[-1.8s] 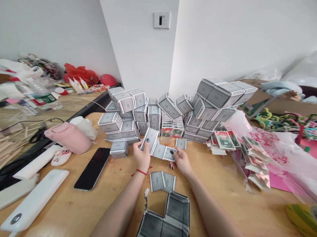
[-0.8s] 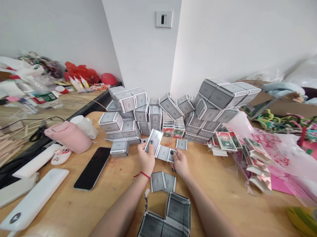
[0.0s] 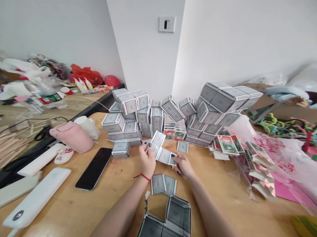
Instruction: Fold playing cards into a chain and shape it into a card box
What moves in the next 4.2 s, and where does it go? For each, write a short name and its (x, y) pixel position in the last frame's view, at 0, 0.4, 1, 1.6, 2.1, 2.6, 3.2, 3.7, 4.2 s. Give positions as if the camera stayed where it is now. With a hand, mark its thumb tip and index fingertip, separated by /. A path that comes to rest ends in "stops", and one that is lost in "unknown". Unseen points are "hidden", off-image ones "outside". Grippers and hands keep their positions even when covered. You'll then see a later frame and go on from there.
left hand: (150, 146)/(149, 146) (149, 146)/(148, 145) (155, 148)/(151, 145) (161, 149)/(155, 143) (163, 151)/(157, 145) (162, 151)/(156, 145) (162, 150)/(159, 145) (162, 151)/(161, 147) (165, 154)/(161, 148)

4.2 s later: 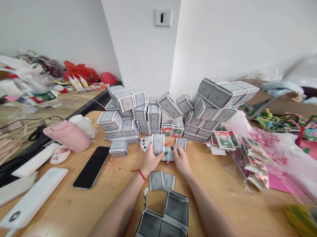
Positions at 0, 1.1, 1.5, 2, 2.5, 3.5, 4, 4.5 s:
left hand: (163, 151)/(159, 145) (157, 147)/(156, 140) (164, 150)/(163, 146) (166, 152)/(165, 148) (166, 152)/(165, 147) (169, 155)/(168, 152) (168, 153)/(168, 152) (167, 152)/(166, 149)
right hand: (173, 148)/(172, 149) (177, 148)/(176, 142) (174, 148)/(171, 146) (174, 149)/(171, 154) (176, 147)/(173, 154) (174, 151)/(173, 150) (175, 149)/(172, 144) (177, 146)/(168, 147)

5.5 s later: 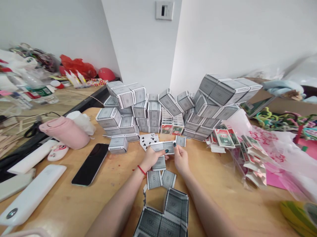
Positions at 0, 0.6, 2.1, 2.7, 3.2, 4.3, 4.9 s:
chain of folded grey-backed playing cards: (162, 150) (163, 152) (166, 148) (173, 144) (176, 143) (174, 143) (173, 145)
clubs playing card: (147, 141) (147, 141) (147, 141) (150, 140) (158, 145) (159, 148) (157, 148)
left hand: (169, 151)/(168, 147) (170, 154)/(170, 152) (156, 143)/(155, 144) (153, 146)/(150, 138) (156, 143)/(156, 139) (157, 144)/(157, 142) (154, 143)/(155, 141)
right hand: (175, 146)/(170, 151) (175, 146)/(177, 156) (171, 148)/(171, 150) (177, 144)/(179, 144) (178, 144)/(180, 141) (177, 144)/(178, 142) (176, 146)/(176, 142)

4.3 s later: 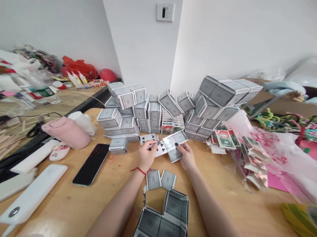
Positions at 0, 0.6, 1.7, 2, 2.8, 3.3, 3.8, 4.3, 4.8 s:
chain of folded grey-backed playing cards: (174, 144) (173, 145) (174, 146) (174, 146) (173, 146) (171, 147) (170, 152) (170, 150) (170, 150)
left hand: (157, 144)/(158, 143) (155, 143)/(155, 142) (158, 146)/(160, 143) (159, 146)/(160, 144) (159, 145)/(160, 145) (163, 147)/(161, 149) (162, 150)/(160, 148) (161, 146)/(161, 145) (164, 148)/(161, 144)
right hand: (177, 145)/(178, 143) (176, 146)/(177, 142) (172, 149)/(168, 150) (171, 149)/(167, 151) (171, 149)/(166, 153) (169, 151)/(164, 153) (178, 149)/(175, 146) stops

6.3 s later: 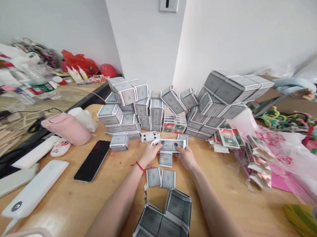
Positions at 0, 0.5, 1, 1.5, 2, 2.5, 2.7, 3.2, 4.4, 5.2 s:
chain of folded grey-backed playing cards: (169, 147) (172, 145) (177, 142) (172, 147) (158, 157) (156, 156) (155, 155) (153, 154) (158, 157) (155, 158)
left hand: (164, 144)/(164, 144) (165, 144)/(165, 145) (169, 154)/(177, 148) (155, 139)/(159, 137) (155, 138)/(158, 138) (152, 136)/(154, 136) (151, 136)/(152, 137) (148, 134)/(150, 135) (158, 138)/(158, 140) (158, 140)/(157, 142)
right hand: (176, 145)/(174, 143) (182, 143)/(180, 140) (182, 149)/(176, 141) (177, 150)/(173, 143) (167, 158)/(163, 158) (163, 152)/(164, 160) (163, 152)/(164, 159) (164, 152)/(165, 157) (165, 158)/(165, 159) (164, 161)/(166, 162)

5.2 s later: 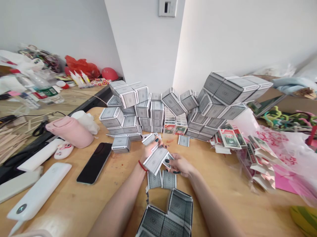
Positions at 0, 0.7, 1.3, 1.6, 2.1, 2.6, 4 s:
left hand: (159, 142)/(158, 143) (155, 138)/(156, 140) (159, 139)/(165, 140) (161, 139)/(168, 141) (150, 136)/(156, 135) (152, 136)/(154, 140) (148, 138)/(147, 140)

